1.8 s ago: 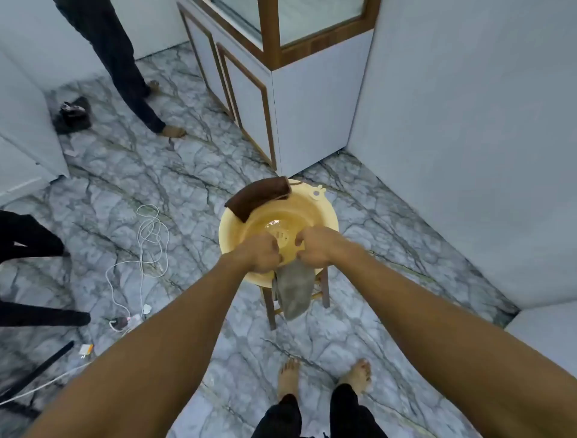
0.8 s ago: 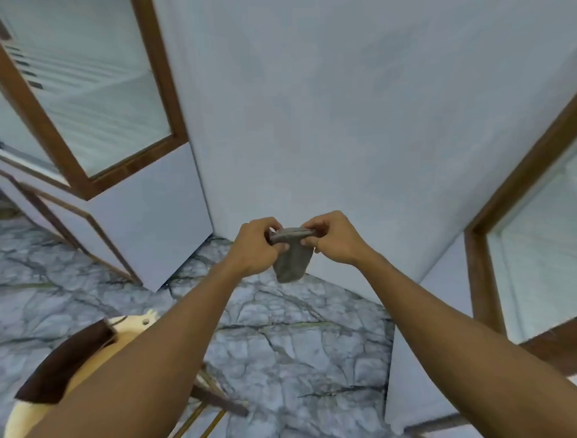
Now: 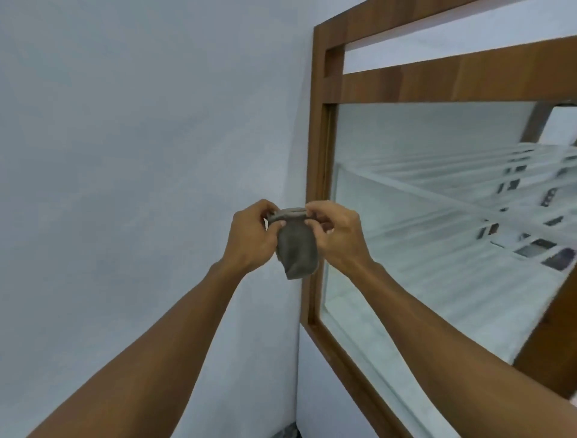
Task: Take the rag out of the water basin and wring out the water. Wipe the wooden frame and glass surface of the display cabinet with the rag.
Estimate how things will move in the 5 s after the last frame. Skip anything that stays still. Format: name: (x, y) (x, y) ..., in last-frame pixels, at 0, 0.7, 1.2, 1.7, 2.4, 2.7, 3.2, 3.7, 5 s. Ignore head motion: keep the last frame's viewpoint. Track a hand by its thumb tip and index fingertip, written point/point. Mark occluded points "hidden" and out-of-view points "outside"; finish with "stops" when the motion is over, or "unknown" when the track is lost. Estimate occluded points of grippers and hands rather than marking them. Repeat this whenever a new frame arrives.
gray rag: (296, 244) (336, 146) (350, 142) (347, 128) (390, 133) (387, 131) (448, 148) (504, 147) (525, 159)
left hand: (281, 220)/(280, 217) (341, 155)/(341, 133) (361, 160)/(358, 127) (362, 139)/(356, 109) (411, 148)/(407, 111) (415, 145)/(408, 109) (466, 174)/(478, 127) (545, 167)/(537, 112) (547, 191)/(567, 135)
right hand: (313, 219)/(308, 213) (347, 125)/(346, 126) (377, 151)/(388, 120) (377, 151)/(388, 119) (427, 157)/(440, 118) (454, 164)/(474, 122) (500, 169)/(532, 117) outside outside

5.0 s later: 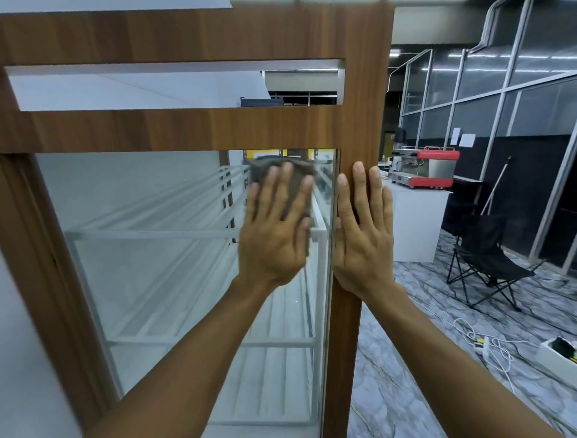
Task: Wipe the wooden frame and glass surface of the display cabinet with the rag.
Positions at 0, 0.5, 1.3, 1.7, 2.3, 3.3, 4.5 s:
gray rag: (281, 191) (190, 190) (106, 238) (130, 237) (143, 219) (238, 225) (261, 244)
left hand: (302, 210)/(296, 172) (211, 208)/(204, 169) (135, 256)/(123, 221) (152, 256)/(143, 222) (174, 233)/(158, 200) (264, 242)/(252, 208) (280, 262)/(276, 230)
right hand: (346, 211)/(351, 174) (233, 209)/(234, 170) (144, 237)/(139, 201) (169, 247)/(170, 213) (200, 249)/(197, 216) (280, 242)/(282, 211) (290, 258)/(298, 226)

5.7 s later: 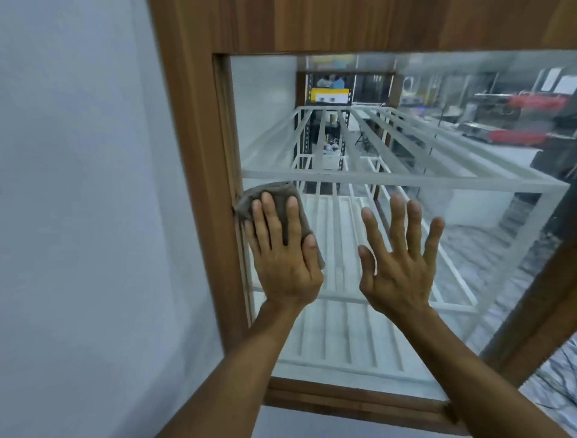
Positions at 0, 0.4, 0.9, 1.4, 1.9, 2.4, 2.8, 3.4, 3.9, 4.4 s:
gray rag: (276, 219) (289, 229) (359, 244) (423, 229) (524, 258) (521, 267) (535, 254) (390, 249) (290, 277) (275, 267)
left hand: (309, 230)/(287, 194) (323, 241)/(302, 206) (383, 261)/(387, 226) (451, 245)/(447, 205) (536, 281)/(562, 247) (531, 289)/(561, 259) (553, 279)/(575, 243) (413, 262)/(413, 228) (316, 280)/(298, 249) (305, 277)/(288, 245)
right hand: (364, 239)/(372, 204) (380, 241)/(396, 206) (430, 246)/(452, 213) (491, 256)/(508, 225) outside outside outside (448, 273)/(474, 237) (342, 268)/(345, 235) (331, 266)/(339, 236)

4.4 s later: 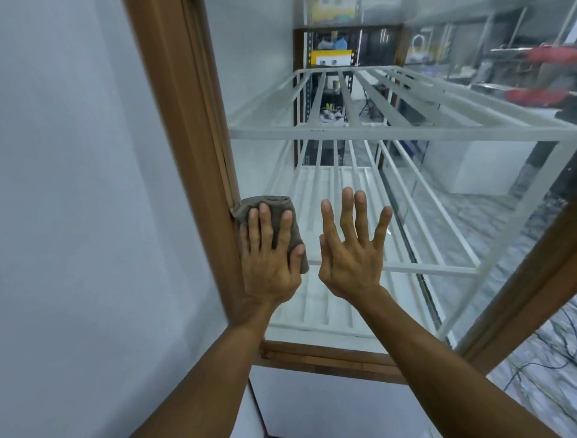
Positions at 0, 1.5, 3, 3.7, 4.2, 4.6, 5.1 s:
gray rag: (269, 230) (499, 243) (286, 258) (280, 272) (352, 294) (400, 294) (469, 299)
left hand: (300, 240)/(281, 207) (525, 266)/(538, 231) (312, 266)/(300, 240) (306, 273)/(286, 251) (367, 306)/(372, 287) (414, 310)/(424, 289) (477, 318)/(495, 294)
right hand: (326, 228)/(333, 195) (545, 265)/outside (377, 260)/(395, 235) (336, 275)/(350, 247) (385, 294)/(392, 265) (436, 303)/(450, 279) (504, 321)/(538, 307)

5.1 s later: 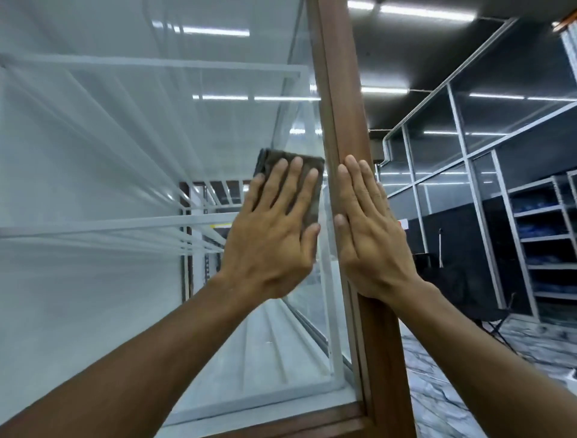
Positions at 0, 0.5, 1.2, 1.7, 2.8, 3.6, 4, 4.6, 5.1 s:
gray rag: (288, 190) (299, 195) (22, 233) (112, 241) (315, 305) (63, 289) outside (17, 384) (7, 379)
left hand: (314, 222)/(306, 170) (327, 226)/(321, 179) (65, 257)/(45, 198) (158, 263)/(136, 208) (336, 354)/(341, 297) (115, 310)/(87, 253) (34, 339)/(4, 280) (103, 408)/(88, 338) (82, 381)/(41, 325)
right hand: (341, 214)/(347, 166) (334, 218)/(343, 173) (158, 257)/(162, 206) (243, 269)/(239, 221) (361, 309)/(370, 264) (200, 329)/(199, 272) (91, 352)/(91, 295) (168, 388)/(167, 329) (99, 382)/(92, 320)

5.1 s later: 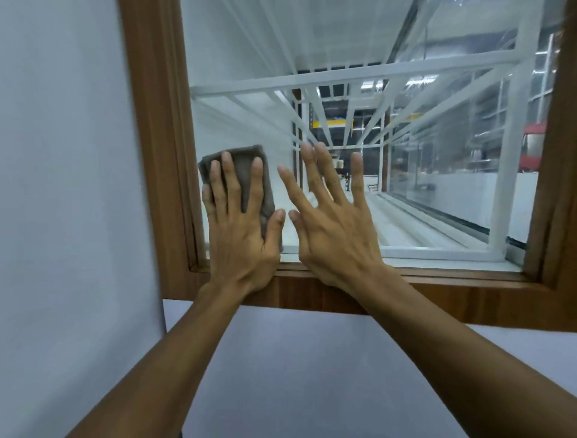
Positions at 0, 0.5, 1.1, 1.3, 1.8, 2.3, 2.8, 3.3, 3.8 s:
gray rag: (237, 192) (274, 187) (473, 158) (511, 194) (470, 243) (331, 241) (236, 241) (277, 202) (343, 25)
left hand: (279, 205)/(251, 158) (307, 202)/(285, 155) (491, 199)/(504, 134) (517, 242)/(547, 183) (466, 280)/(501, 256) (331, 272)/(361, 246) (240, 267)/(252, 237) (292, 229)/(293, 182) (371, 50)/outside
right hand: (294, 205)/(287, 157) (318, 202)/(312, 155) (491, 218)/(533, 168) (503, 257)/outside (461, 283)/(561, 235) (333, 275)/(362, 215) (284, 264)/(308, 204) (311, 211)/(317, 155) (388, 46)/outside

